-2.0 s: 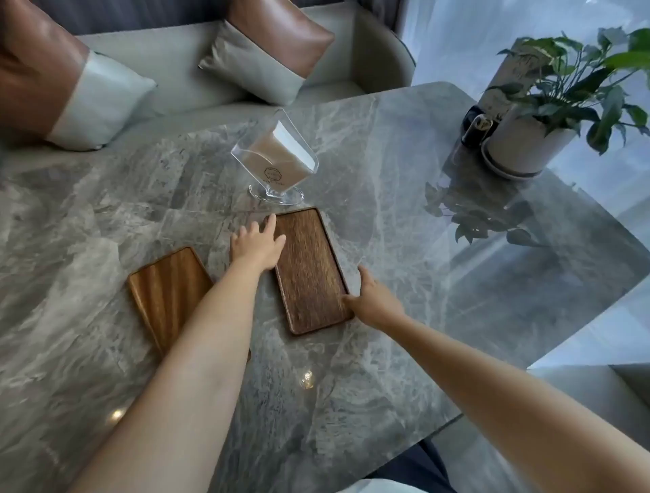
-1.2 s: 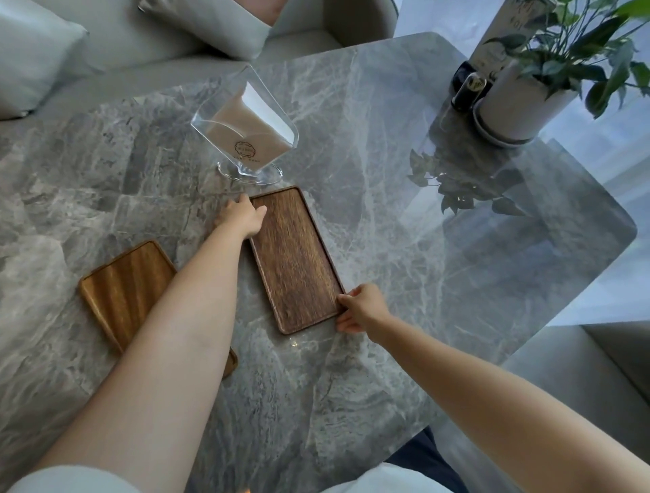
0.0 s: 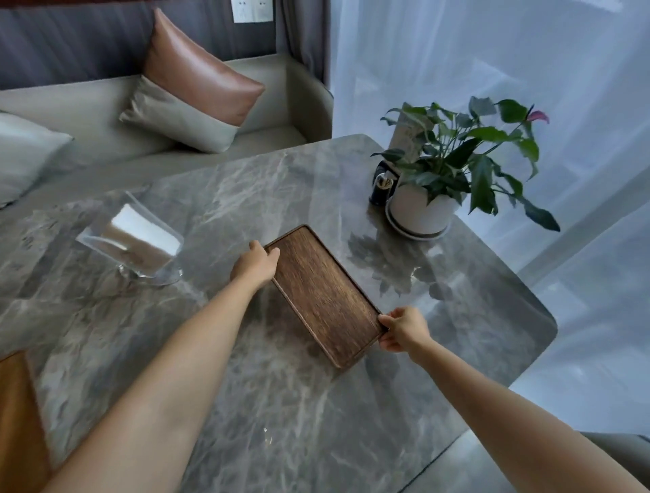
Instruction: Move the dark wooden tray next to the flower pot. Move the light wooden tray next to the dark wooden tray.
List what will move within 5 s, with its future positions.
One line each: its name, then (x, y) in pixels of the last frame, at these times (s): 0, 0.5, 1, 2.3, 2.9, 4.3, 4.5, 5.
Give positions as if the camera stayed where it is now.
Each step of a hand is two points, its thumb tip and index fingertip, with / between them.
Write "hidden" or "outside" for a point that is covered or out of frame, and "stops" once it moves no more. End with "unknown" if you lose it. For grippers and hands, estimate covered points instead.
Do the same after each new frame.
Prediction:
dark wooden tray: (324, 296) (366, 260) (376, 249) (379, 242) stops
light wooden tray: (15, 432) (15, 432) (15, 432) (15, 432) (15, 432) (10, 462) (23, 457) (78, 369)
left hand: (273, 248)/(253, 250) (325, 221)/(305, 224) (339, 216)/(320, 218) (275, 240)/(266, 208) outside outside outside outside
right hand: (380, 317)/(384, 325) (418, 277)/(420, 284) (424, 265)/(427, 271) (336, 228)/(357, 197) (29, 333)/(61, 265) (63, 487)/outside (82, 461)/(79, 489) (159, 359)/(164, 380)

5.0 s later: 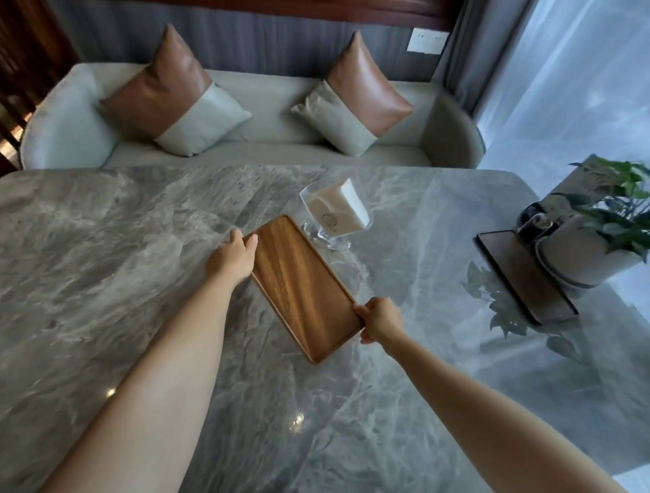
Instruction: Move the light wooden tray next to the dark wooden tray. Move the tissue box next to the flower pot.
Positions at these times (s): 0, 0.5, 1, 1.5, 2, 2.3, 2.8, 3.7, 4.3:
light wooden tray: (302, 288) (410, 242) (474, 268) (477, 282) (477, 281) (480, 282) (485, 281) stops
left hand: (250, 234)/(236, 241) (361, 178)/(342, 188) (435, 215)/(415, 218) (444, 234)/(424, 232) (448, 236)/(429, 231) (451, 240)/(432, 234) (452, 238)/(435, 228) (321, 212)/(309, 156) (321, 215)/(322, 181)
right hand: (355, 303)/(363, 319) (463, 265)/(475, 283) (521, 292)/(536, 303) (525, 306)/(534, 314) (523, 304)/(532, 315) (528, 303)/(540, 311) (531, 295)/(548, 302) (357, 216)/(384, 173) (348, 221)/(362, 186)

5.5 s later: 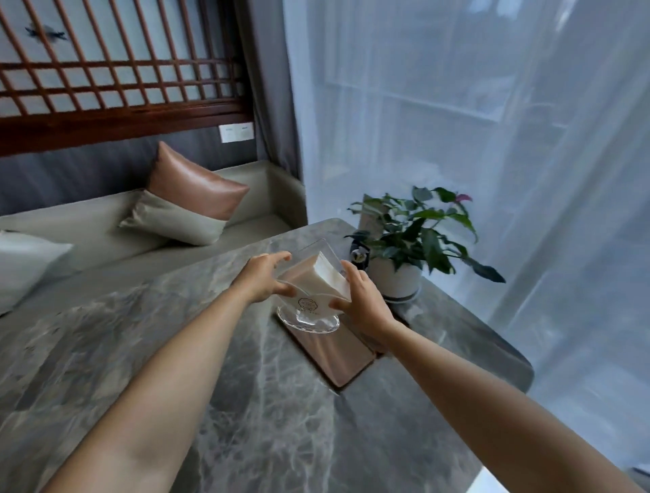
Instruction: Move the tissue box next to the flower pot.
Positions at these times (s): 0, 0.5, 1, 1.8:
clear acrylic tissue holder: (313, 288) (444, 295) (492, 314) (504, 325)
left hand: (298, 296)/(290, 256) (430, 300)/(424, 267) (480, 315)/(472, 282) (492, 322)/(487, 290)
right hand: (328, 302)/(340, 258) (463, 312)/(476, 280) (510, 333)/(526, 305) (523, 344)/(537, 319)

